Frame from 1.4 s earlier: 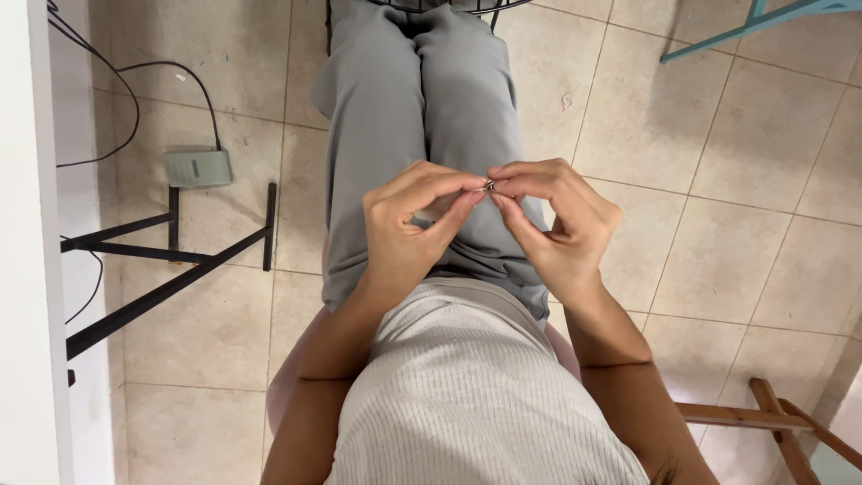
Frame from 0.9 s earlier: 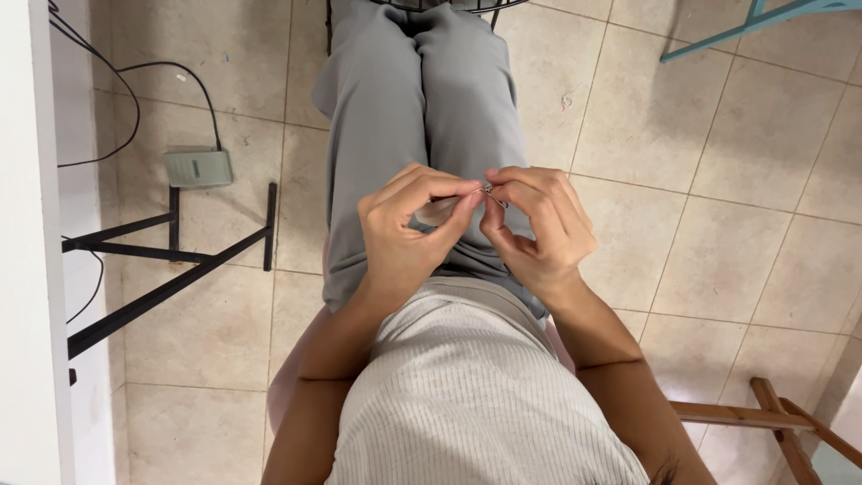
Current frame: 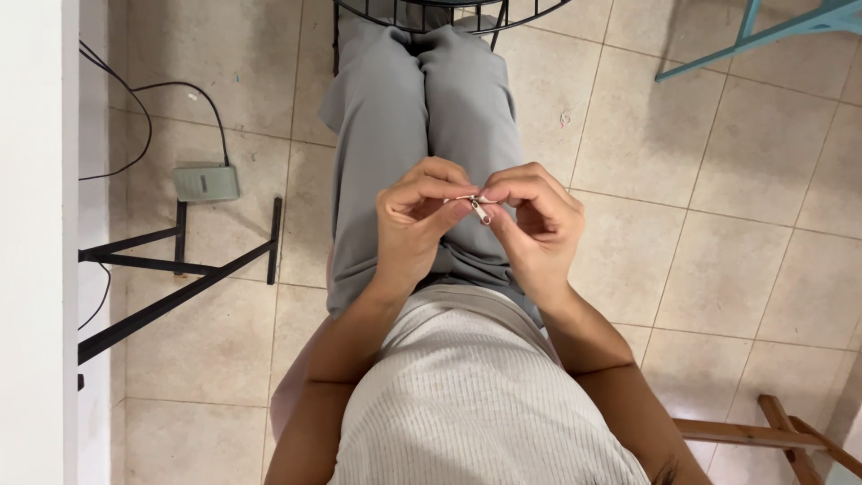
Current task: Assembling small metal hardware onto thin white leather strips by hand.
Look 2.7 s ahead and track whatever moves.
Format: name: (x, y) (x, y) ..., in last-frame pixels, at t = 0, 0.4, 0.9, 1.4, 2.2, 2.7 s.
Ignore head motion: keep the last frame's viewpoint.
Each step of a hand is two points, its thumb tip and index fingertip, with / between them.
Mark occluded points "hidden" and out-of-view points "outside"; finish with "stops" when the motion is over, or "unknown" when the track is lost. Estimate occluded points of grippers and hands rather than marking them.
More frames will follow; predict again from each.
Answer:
white zipper strip: (469, 199) (494, 203) (489, 210) (484, 205) (480, 194) (487, 198)
right hand: (483, 203)/(489, 194) (494, 209)/(497, 202) (494, 221)/(495, 214) (485, 212)/(493, 207) (477, 195)/(485, 194) (486, 201)/(495, 190)

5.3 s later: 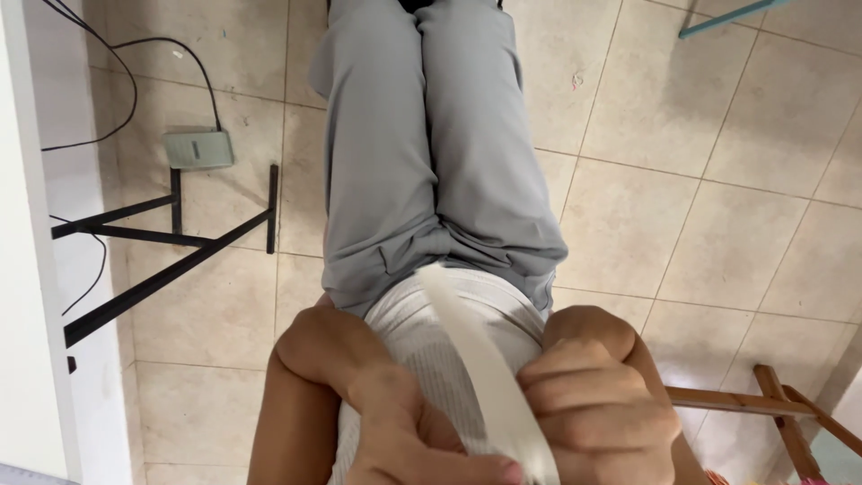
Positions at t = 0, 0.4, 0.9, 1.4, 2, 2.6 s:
white zipper strip: (493, 380) (470, 284) (437, 144) (422, 135) (421, 100) (518, 96)
left hand: outside (472, 236)/(489, 218) (448, 134)/(444, 120) (402, 66)/(404, 76) (443, 125)/(470, 130) (484, 143)/(495, 159)
right hand: (540, 457)/(531, 434) (489, 245)/(501, 233) (452, 159)/(462, 157) (452, 173)/(456, 172) (477, 171)/(486, 153) (527, 73)/(516, 62)

